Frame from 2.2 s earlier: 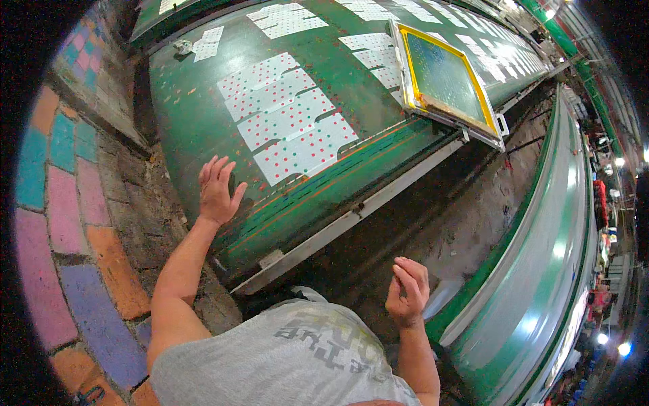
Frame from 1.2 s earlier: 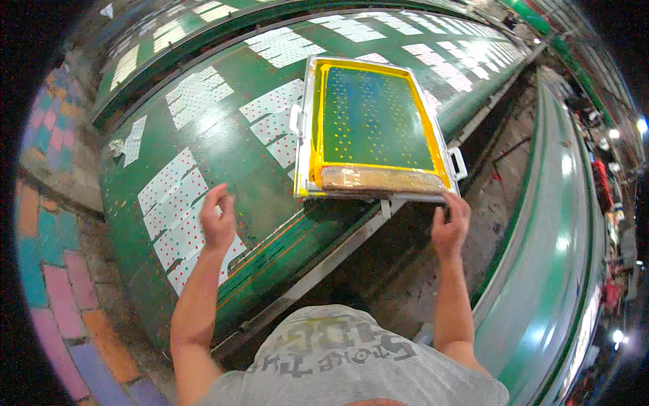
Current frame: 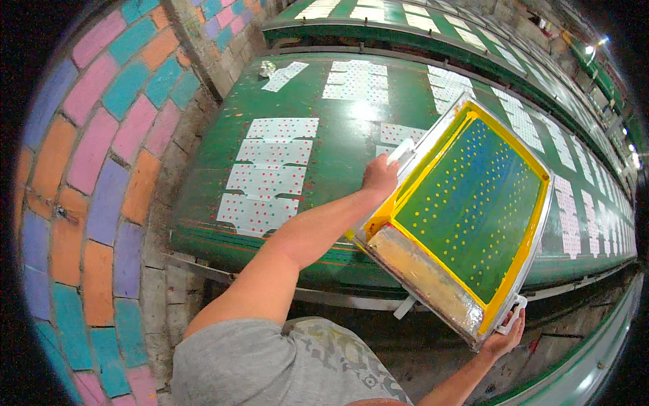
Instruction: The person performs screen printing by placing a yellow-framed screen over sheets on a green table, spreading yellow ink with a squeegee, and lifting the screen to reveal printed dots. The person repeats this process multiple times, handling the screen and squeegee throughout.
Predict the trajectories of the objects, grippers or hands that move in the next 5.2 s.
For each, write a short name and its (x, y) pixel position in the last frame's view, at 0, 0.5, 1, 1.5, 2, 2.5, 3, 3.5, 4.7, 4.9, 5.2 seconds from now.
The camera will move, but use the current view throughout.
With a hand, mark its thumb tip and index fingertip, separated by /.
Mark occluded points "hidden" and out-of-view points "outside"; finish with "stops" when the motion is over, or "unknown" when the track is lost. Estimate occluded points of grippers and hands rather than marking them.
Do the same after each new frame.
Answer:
yellow-edged printing screen with white handles: (463, 213) (307, 157) (250, 169) (261, 179) (268, 182) (271, 183) stops
wooden squeegee: (426, 278) (284, 240) (236, 246) (246, 257) (251, 259) (246, 258) (246, 247) (245, 262) (288, 103) (290, 103) (289, 117)
left hand: (396, 163)/(389, 165) (229, 142)/(235, 150) (185, 178)/(194, 183) (189, 189)/(197, 194) (189, 190)/(197, 195) (197, 188)/(196, 193) (210, 174)/(209, 173) (211, 174)/(212, 171) (200, 181)/(201, 180) stops
right hand: (518, 319)/(522, 308) (418, 258)/(428, 241) (324, 235)/(335, 223) (332, 243)/(343, 232) (334, 243)/(345, 229) (259, 284)/(252, 262) (254, 264)/(244, 242) (247, 268)/(240, 252) (293, 104)/(289, 102) (296, 104)/(293, 102) (290, 118)/(289, 116)

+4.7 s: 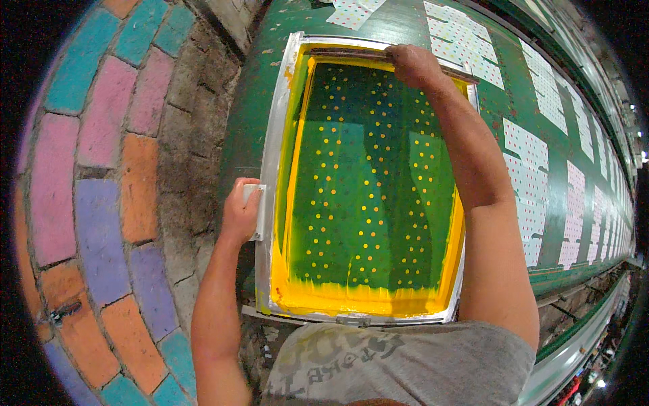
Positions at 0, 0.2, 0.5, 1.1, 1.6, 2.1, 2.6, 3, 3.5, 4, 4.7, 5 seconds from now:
yellow-edged printing screen with white handles: (369, 181) (369, 181) (369, 181) (369, 181) (369, 181) (369, 181) (375, 193) (381, 192) (421, 183) (501, 208) (516, 214) (509, 208)
wooden squeegee: (389, 60) (391, 60) (397, 84) (380, 267) (365, 285) (370, 308) (359, 289) (361, 295) (390, 290) (480, 295) (497, 294) (502, 294)
left hand: (258, 189)/(256, 183) (257, 190)/(256, 184) (256, 189)/(256, 183) (266, 168)/(265, 162) (269, 145)/(269, 142) (253, 148)/(247, 147) (245, 154)/(238, 158) (244, 162)/(239, 174) (261, 142)/(259, 153) (410, 180)/(398, 180) (445, 197)/(430, 195) (442, 194)/(427, 192)
right hand: (398, 63)/(388, 57) (401, 63)/(392, 56) (399, 87)/(392, 80) (381, 271)/(371, 260) (362, 293)/(360, 283) (376, 323)/(364, 315) (465, 280)/(482, 263) (461, 263)/(471, 243) (501, 262)/(509, 244) (543, 262)/(547, 249) (539, 274)/(548, 262) (505, 313)/(508, 302)

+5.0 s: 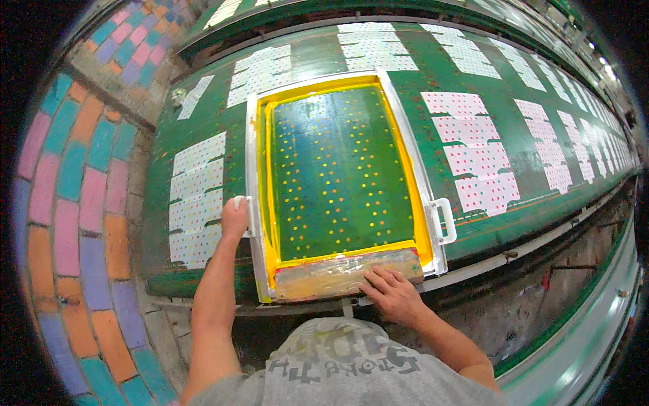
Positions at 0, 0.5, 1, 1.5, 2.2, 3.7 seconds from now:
wooden squeegee: (349, 275) (346, 262) (356, 262) (351, 267) (323, 108) (356, 257)
left hand: (245, 198)/(240, 202) (251, 194)/(247, 187) (254, 189)/(252, 182) (247, 190)/(250, 187) (240, 203)/(244, 200) (253, 204)/(249, 200)
right hand: (376, 300)/(364, 284) (363, 272)/(344, 259) (364, 265)/(353, 257) (364, 273)/(341, 259) (323, 111)/(313, 106) (358, 263)/(343, 253)

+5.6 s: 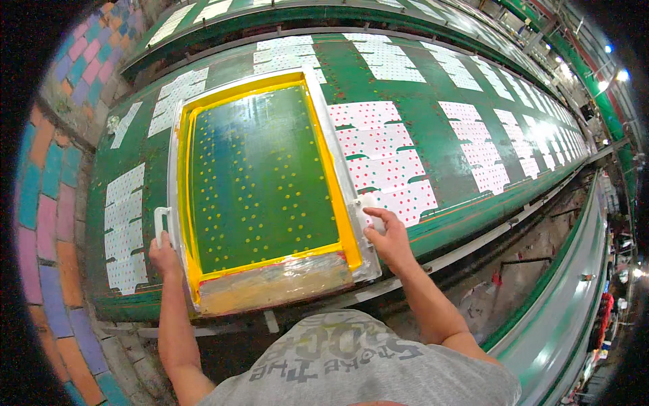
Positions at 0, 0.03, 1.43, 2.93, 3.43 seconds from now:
yellow-edged printing screen with white handles: (262, 191) (268, 188) (374, 171) stops
wooden squeegee: (276, 282) (283, 279) (406, 248) (397, 191) (359, 99)
left hand: (164, 233)/(165, 237) (168, 230)/(170, 234) (293, 209)/(292, 217) (297, 180)/(295, 182) (295, 186)/(292, 189)
right hand: (364, 233)/(364, 212) (372, 229)/(372, 208) (433, 262)/(424, 250) (405, 194)/(390, 186) (364, 103)/(349, 97)

